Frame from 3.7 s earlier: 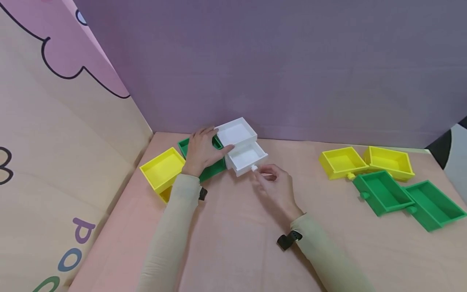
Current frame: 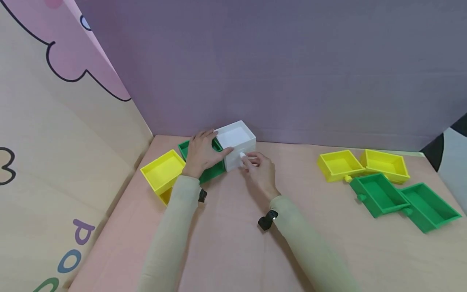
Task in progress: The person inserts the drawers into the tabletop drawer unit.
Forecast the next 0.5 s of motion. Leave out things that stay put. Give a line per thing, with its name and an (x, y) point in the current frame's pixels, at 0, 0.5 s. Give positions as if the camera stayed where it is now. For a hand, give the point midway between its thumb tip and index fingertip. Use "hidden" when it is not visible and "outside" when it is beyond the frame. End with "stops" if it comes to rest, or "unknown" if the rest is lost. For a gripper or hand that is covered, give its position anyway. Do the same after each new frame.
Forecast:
right hand: (252, 157) (267, 164)

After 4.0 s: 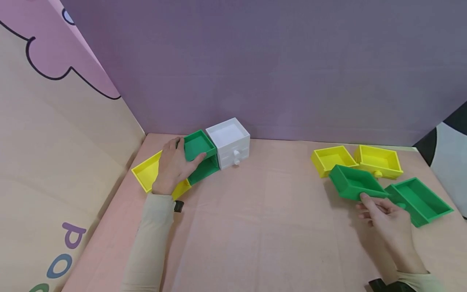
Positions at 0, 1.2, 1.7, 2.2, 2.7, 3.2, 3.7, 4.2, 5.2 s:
green plastic drawer: (357, 183) (312, 181) (291, 179) (265, 180) (235, 185) (219, 185) (212, 180) stops
right hand: (362, 196) (321, 194) (301, 191) (278, 193) (250, 195) (236, 194) (229, 191) stops

